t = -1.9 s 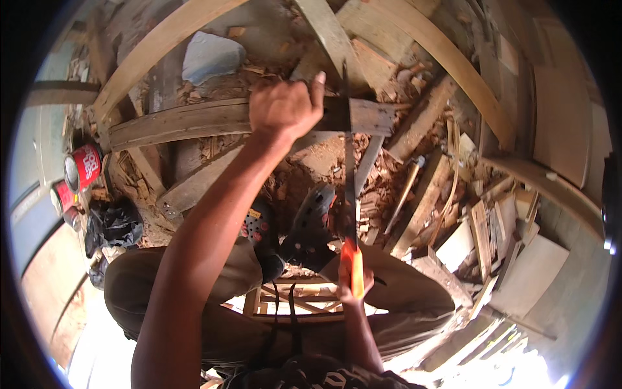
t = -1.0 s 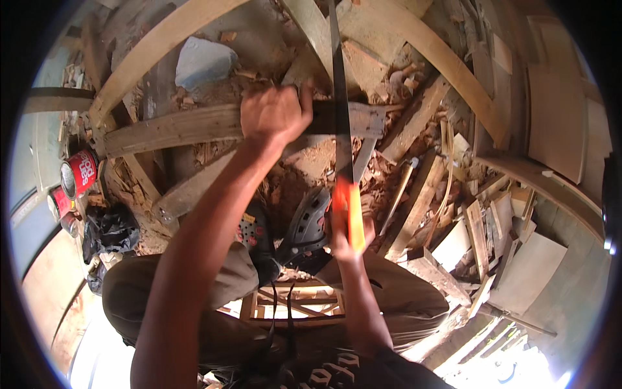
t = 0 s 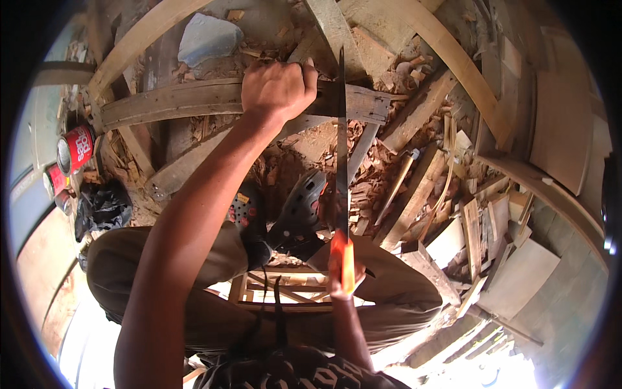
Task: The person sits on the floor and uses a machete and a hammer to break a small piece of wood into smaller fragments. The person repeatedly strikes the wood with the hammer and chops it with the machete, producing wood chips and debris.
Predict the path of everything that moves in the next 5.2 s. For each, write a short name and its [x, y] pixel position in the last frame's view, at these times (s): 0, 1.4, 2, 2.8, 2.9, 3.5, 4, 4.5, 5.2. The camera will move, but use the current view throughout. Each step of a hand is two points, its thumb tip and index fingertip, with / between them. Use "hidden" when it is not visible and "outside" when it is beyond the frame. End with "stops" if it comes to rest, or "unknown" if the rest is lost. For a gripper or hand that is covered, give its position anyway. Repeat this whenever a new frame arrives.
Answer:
hand saw with orange handle: [343, 180] [434, 188] stops
weathered dark wooden plank: [238, 97] [223, 109] hidden outside outside [373, 357] [367, 311] [305, 162] [295, 202]
machete with wooden handle: [361, 151] [356, 150] [396, 164] [455, 317] [457, 319] [443, 316] [426, 299] [415, 315] [413, 345]
left hand: [306, 66]/[289, 87] [291, 112]/[305, 60] unknown
right hand: [336, 253]/[340, 239] [335, 182]/[352, 180] [358, 191]/[366, 190] [393, 321]/[378, 314] [393, 323]/[378, 315] [383, 324]/[368, 314] [377, 308]/[360, 306] [368, 320]/[352, 315] [352, 345]/[339, 332]

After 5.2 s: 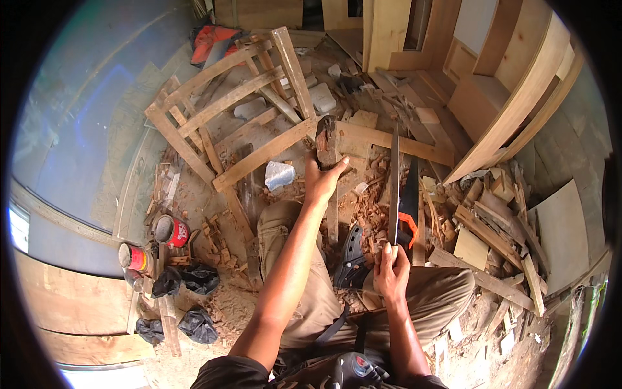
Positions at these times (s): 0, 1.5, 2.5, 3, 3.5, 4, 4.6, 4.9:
weathered dark wooden plank: [327, 149] [353, 180] [335, 187] [340, 190] [350, 190] [350, 201] [351, 196] [350, 194]
machete with wooden handle: [394, 196] [397, 166] [340, 150] [344, 153] [360, 154] [355, 170] [385, 155] [362, 152]
left hand: [347, 158]/[330, 148] [338, 160]/[343, 171] [298, 151]/[339, 165] [305, 149]/[326, 153] [313, 150]/[338, 157] [322, 161]/[344, 167] [319, 166]/[343, 164] [316, 165]/[341, 163]
right hand: [387, 245]/[382, 258] [381, 219]/[378, 219] [339, 219]/[351, 211] [347, 219]/[360, 218] [360, 234]/[372, 223] [367, 239]/[378, 233] [369, 236]/[378, 231] [359, 234]/[370, 225]

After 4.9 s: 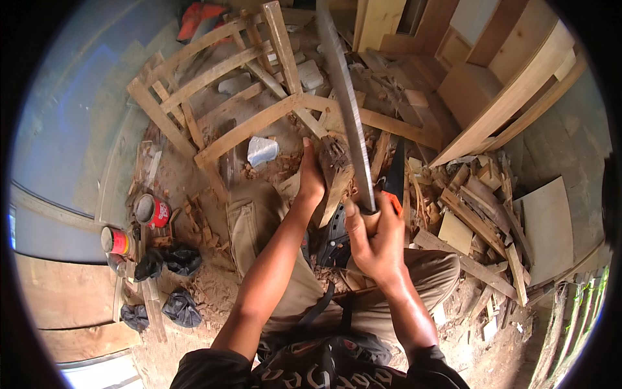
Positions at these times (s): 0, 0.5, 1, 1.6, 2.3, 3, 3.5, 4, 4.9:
weathered dark wooden plank: [336, 170] [331, 180] [337, 175] [332, 181] [331, 180] [331, 171] [333, 183] stops
machete with wooden handle: [352, 124] [337, 144] [353, 130] [342, 143] [332, 143] [373, 127] [336, 144] [340, 151] [340, 151]
right hand: [347, 210]/[358, 201] [343, 211]/[343, 215] [353, 209]/[363, 205] [346, 213]/[346, 213] [347, 219]/[356, 210] [352, 222]/[359, 214] [346, 220]/[356, 212] [347, 219]/[354, 235] [345, 219]/[349, 230]

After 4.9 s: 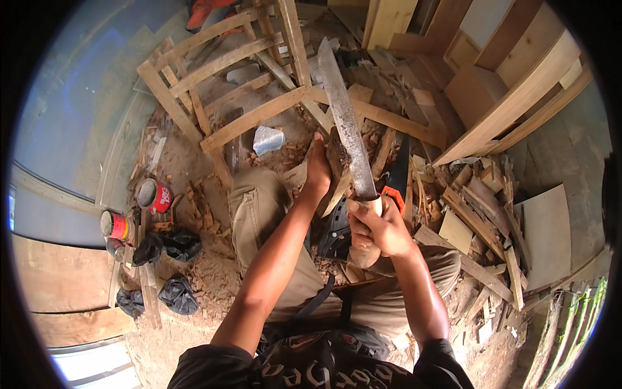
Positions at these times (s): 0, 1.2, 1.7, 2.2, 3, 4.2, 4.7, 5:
weathered dark wooden plank: [338, 169] [362, 163] [364, 165] [362, 161] [366, 167] [321, 129] [329, 127] [327, 127]
machete with wooden handle: [350, 136] [401, 103] [406, 106] [414, 107] [413, 111] [395, 120] [374, 127] [354, 124]
small wood splinter: hidden hidden [355, 152] [320, 169] hidden hidden hidden hidden
left hand: [316, 133]/[336, 135] [358, 156]/[354, 144] [347, 156]/[346, 148] [305, 162]/[308, 156] [356, 154]/[347, 126] [333, 125]/[302, 103] [320, 103]/[318, 97] [314, 104]/[314, 100]
right hand: [352, 204]/[356, 215] [372, 142]/[377, 154] [374, 143]/[379, 152] [386, 134]/[386, 145] [391, 144]/[389, 151] [366, 180]/[369, 170] [354, 191]/[362, 181] [345, 186]/[362, 168]

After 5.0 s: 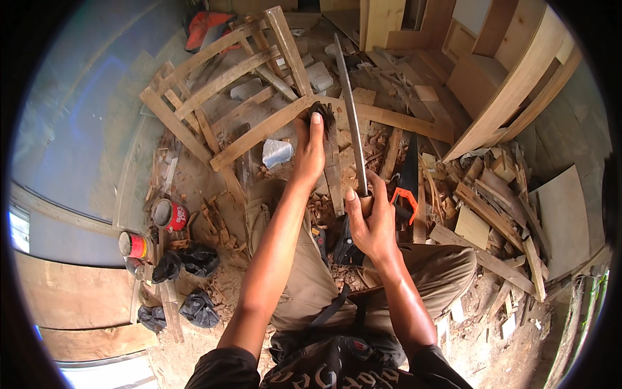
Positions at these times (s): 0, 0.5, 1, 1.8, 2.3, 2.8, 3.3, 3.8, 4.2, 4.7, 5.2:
weathered dark wooden plank: [329, 136] [332, 143] [335, 145] [340, 157] [344, 166] [343, 171] [340, 175] [341, 163] [331, 167] [338, 173] [357, 199]
machete with wooden handle: [354, 131] [343, 112] [342, 112] [357, 124] [361, 131] [360, 143] [352, 140] [376, 130] [349, 134] [351, 148] [376, 173]
left hand: [313, 115]/[315, 111] [323, 127]/[321, 120] [327, 132]/[324, 124] [348, 166]/[328, 137] [353, 178]/[324, 140] [347, 186]/[323, 151] [345, 188]/[318, 155] [346, 177]/[322, 145] [337, 177]/[316, 146] [346, 188]/[321, 154] [359, 216]/[338, 172]
right hand: [350, 194]/[367, 174] [344, 177]/[360, 147] [345, 175]/[358, 146] [357, 189]/[366, 193] [362, 214]/[371, 208] [358, 210]/[362, 221] [373, 206]/[383, 227] [369, 205]/[374, 206] [353, 205]/[364, 202] [361, 215]/[374, 216] [389, 242]/[400, 254]

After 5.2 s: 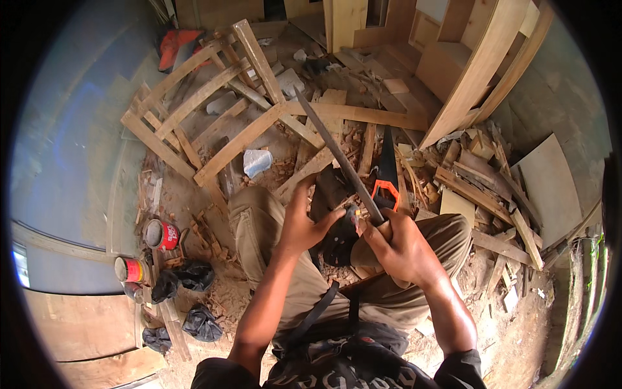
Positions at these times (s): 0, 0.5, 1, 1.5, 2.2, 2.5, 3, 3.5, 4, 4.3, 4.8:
weathered dark wooden plank: [331, 193] [291, 209] [291, 209] [291, 209] [291, 209] [291, 209] [291, 209] [291, 209] [291, 209] [291, 209] [281, 206]
machete with wooden handle: [345, 165] [344, 173] [336, 162] [309, 174] [309, 197] [309, 198] [289, 191] [305, 198] [309, 197] [308, 207] [296, 157]
left hand: [336, 209]/[311, 170] [354, 85]/[361, 56] [347, 45]/[353, 11] [289, 20]/[298, 12] [282, 141]/[267, 159] [278, 144]/[260, 167] [269, 116]/[269, 89] [263, 128]/[269, 95] [268, 149]/[253, 169] [271, 149]/[252, 175] [307, 216]/[272, 193]
right hand: [366, 227]/[379, 238] [361, 219]/[377, 232] [361, 215]/[376, 224] [348, 224]/[362, 226] [343, 233]/[355, 231] [346, 238]/[354, 238] [350, 223]/[365, 216] [351, 231]/[361, 218] [355, 223]/[372, 220] [352, 239]/[377, 247] [317, 229]/[318, 226]

